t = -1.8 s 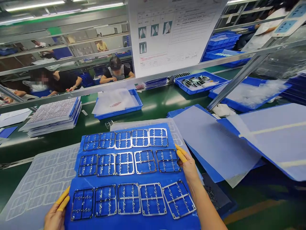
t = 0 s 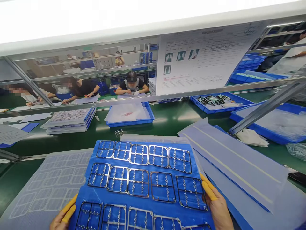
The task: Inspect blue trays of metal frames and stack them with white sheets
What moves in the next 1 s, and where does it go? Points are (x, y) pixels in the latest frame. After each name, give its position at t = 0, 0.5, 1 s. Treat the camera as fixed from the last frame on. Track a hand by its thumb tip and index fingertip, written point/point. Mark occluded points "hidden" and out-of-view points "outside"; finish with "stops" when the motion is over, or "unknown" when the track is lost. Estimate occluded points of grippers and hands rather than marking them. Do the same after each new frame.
blue tray of metal frames: (140, 188) (145, 190) (150, 197)
right hand: (200, 182)/(198, 178) (207, 186)/(204, 178) (220, 197)/(214, 189)

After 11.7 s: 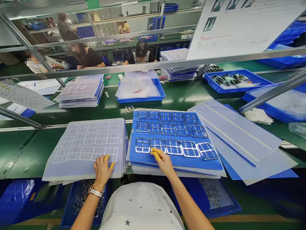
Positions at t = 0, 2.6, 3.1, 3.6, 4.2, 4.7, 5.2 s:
translucent white sheet: (88, 147) (66, 148) (114, 126) (167, 123) (166, 131) (174, 132) (179, 133)
blue tray of metal frames: hidden (96, 148) (96, 148) (96, 148) (96, 148) (96, 148) (87, 150)
right hand: (154, 152)/(151, 149) (59, 161)/(58, 147) (169, 114)/(168, 108) (231, 123)/(238, 113) (218, 137)/(222, 131) unknown

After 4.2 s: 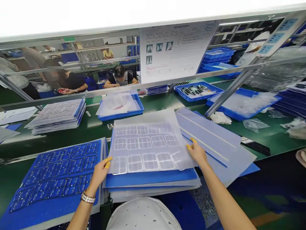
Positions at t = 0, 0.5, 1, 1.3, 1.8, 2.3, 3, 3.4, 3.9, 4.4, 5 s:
translucent white sheet: (147, 144) (153, 145) (157, 144) stops
blue tray of metal frames: (60, 179) (60, 179) (51, 184) (37, 189) (48, 181) (58, 178) (39, 180) (34, 176) (27, 176) (67, 165) (135, 152)
left hand: (109, 162)/(112, 158) (113, 167)/(115, 161) (27, 202)/(34, 195) (4, 208)/(10, 202) (21, 193)/(27, 190) unknown

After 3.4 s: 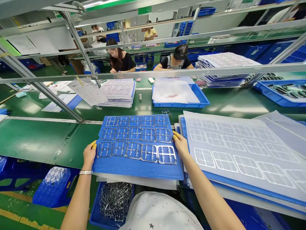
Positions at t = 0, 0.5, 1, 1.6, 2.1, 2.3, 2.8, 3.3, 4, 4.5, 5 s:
blue tray of metal frames: (136, 144) (144, 142) (189, 145) (287, 160) outside outside outside (284, 161) (268, 159) (247, 157) (261, 155)
left hand: (95, 145)/(96, 141) (97, 144)/(97, 140) (128, 140)/(125, 136) (187, 143)/(180, 137) (205, 145)/(196, 138) (204, 145)/(196, 138) (194, 147)/(185, 141) (172, 148)/(168, 143) (164, 147)/(159, 143) (153, 148)/(150, 144) unknown
right hand: (173, 136)/(171, 132) (184, 131)/(182, 126) (228, 136)/(223, 130) outside outside outside outside outside outside/(303, 150) (303, 156)/(289, 146) (296, 154)/(282, 145)

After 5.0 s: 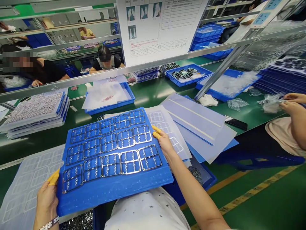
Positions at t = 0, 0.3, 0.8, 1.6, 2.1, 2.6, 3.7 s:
blue tray of metal frames: (111, 152) (111, 152) (113, 152) (124, 149) (130, 147) (137, 145) (148, 147)
right hand: (152, 132)/(150, 126) (151, 131)/(150, 125) (153, 131)/(152, 125) (163, 131)/(162, 124) (169, 130)/(168, 124) (175, 131)/(174, 125) (187, 134)/(186, 129)

